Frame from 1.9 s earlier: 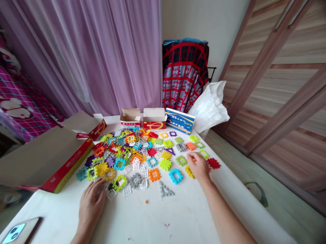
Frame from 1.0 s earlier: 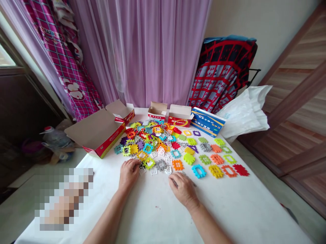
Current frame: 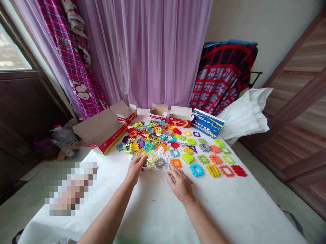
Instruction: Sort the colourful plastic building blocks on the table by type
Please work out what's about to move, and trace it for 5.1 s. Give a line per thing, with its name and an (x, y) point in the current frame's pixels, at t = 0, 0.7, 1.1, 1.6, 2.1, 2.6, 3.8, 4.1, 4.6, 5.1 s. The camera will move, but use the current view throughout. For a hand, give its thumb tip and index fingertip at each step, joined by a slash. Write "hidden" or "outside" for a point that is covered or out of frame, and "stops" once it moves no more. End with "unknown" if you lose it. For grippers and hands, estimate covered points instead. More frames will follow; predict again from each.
lime green square frame block: (150, 160) (170, 165) (193, 163) (194, 162) (195, 163) (212, 168) (225, 159) (233, 158) (230, 158) (229, 157)
left hand: (147, 154)/(148, 159) (166, 159)/(165, 165) (136, 157)/(137, 158) stops
right hand: (170, 174)/(167, 173) (171, 172)/(176, 161) (191, 168)/(197, 161) (193, 168)/(198, 161) (194, 168)/(199, 161) (210, 171)/(217, 166) (221, 164)/(229, 161) (232, 162)/(239, 159) (230, 160)/(234, 157) (229, 161)/(233, 157)

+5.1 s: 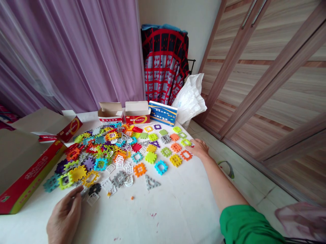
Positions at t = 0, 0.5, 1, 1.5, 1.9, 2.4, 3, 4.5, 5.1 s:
yellow square frame block: (91, 178) (91, 178) (91, 178) (91, 178) (91, 178) (92, 179) (113, 178) (129, 186) (171, 169)
left hand: (78, 193)/(81, 188) (78, 193)/(82, 188) (79, 192)/(82, 188) (78, 192)/(82, 187) (77, 195)/(81, 188) (95, 186)/(93, 180) (109, 177)/(113, 179) (124, 191)/(125, 190) (121, 193)/(124, 190)
right hand: (187, 146)/(189, 140) (185, 146)/(189, 142) (187, 147)/(190, 142) (187, 147)/(191, 142) (172, 151)/(169, 149) (137, 185)/(132, 185) (135, 186)/(131, 178) (136, 189)/(134, 175) (174, 175)/(177, 166)

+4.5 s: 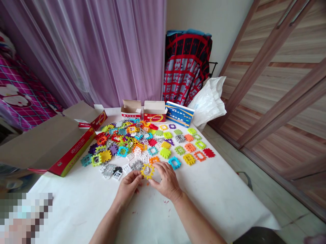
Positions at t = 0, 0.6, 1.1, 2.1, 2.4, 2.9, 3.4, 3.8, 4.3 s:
yellow square frame block: (148, 171) (186, 163) (218, 164) stops
solid yellow square block: (105, 156) (105, 156) (105, 156) (105, 156) (106, 156) (107, 153) (148, 173) (156, 174) (161, 175)
left hand: (144, 174)/(143, 175) (141, 175)/(141, 175) (142, 175)/(141, 174) (127, 170)/(129, 171) (108, 161)/(109, 156) (109, 156)/(110, 157) (148, 175)/(145, 176) (155, 177)/(151, 179) (163, 181)/(158, 183)
right hand: (152, 176)/(151, 164) (187, 170)/(190, 163) (218, 169)/(222, 165) (218, 165)/(224, 162) (220, 168)/(222, 165) (224, 169)/(224, 165) (196, 176)/(192, 171) (161, 185)/(163, 171) (163, 182)/(165, 170)

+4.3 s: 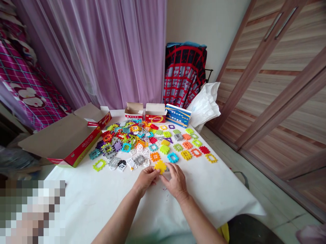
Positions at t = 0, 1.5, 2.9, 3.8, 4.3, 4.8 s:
solid yellow square block: (160, 167) (181, 142) (199, 162) stops
solid purple square block: (118, 146) (118, 146) (118, 146) (118, 146) (127, 146) (158, 172)
left hand: (162, 170)/(158, 173) (136, 166)/(136, 167) (119, 156)/(121, 153) (122, 149)/(117, 146) (126, 142)/(130, 152) (158, 178)/(158, 170)
right hand: (162, 173)/(164, 163) (181, 146)/(184, 141) (197, 164)/(196, 160) (178, 166)/(175, 163) (178, 165)/(175, 163) (164, 174)/(161, 164)

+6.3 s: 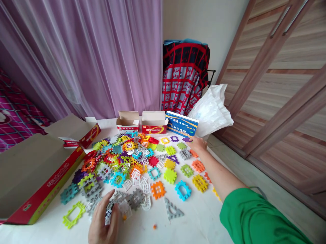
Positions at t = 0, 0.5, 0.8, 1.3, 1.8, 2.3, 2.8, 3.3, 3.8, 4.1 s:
solid purple square block: hidden hidden hidden hidden hidden (124, 165) (114, 189) (120, 195) (139, 175) (187, 141)
left hand: (115, 206)/(113, 193) (117, 207)/(113, 193) (114, 204)/(111, 192) (100, 197)/(105, 188) (86, 194)/(89, 185) (105, 189)/(109, 182) (105, 193)/(116, 184) (112, 197)/(116, 190) (111, 195)/(119, 187) (113, 194)/(118, 188)
right hand: (187, 142)/(189, 141) (190, 142)/(189, 143) (194, 139)/(192, 139) (158, 172)/(155, 172) (114, 159)/(122, 153) (129, 160)/(130, 160) (121, 193)/(113, 197) (124, 202)/(121, 185) (143, 181)/(145, 168) (186, 143)/(190, 141)

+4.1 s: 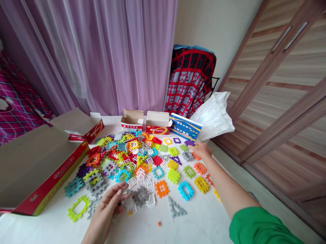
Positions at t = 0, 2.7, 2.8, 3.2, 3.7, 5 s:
solid yellow square block: (217, 195) (217, 195) (217, 195) (217, 195) (217, 195) (195, 135)
solid purple square block: (191, 143) (185, 139) stops
right hand: (189, 145)/(193, 143) (189, 143)/(183, 140) (188, 143)/(182, 138) (197, 144)/(189, 140) (225, 172)/(219, 169) (193, 137)/(197, 137)

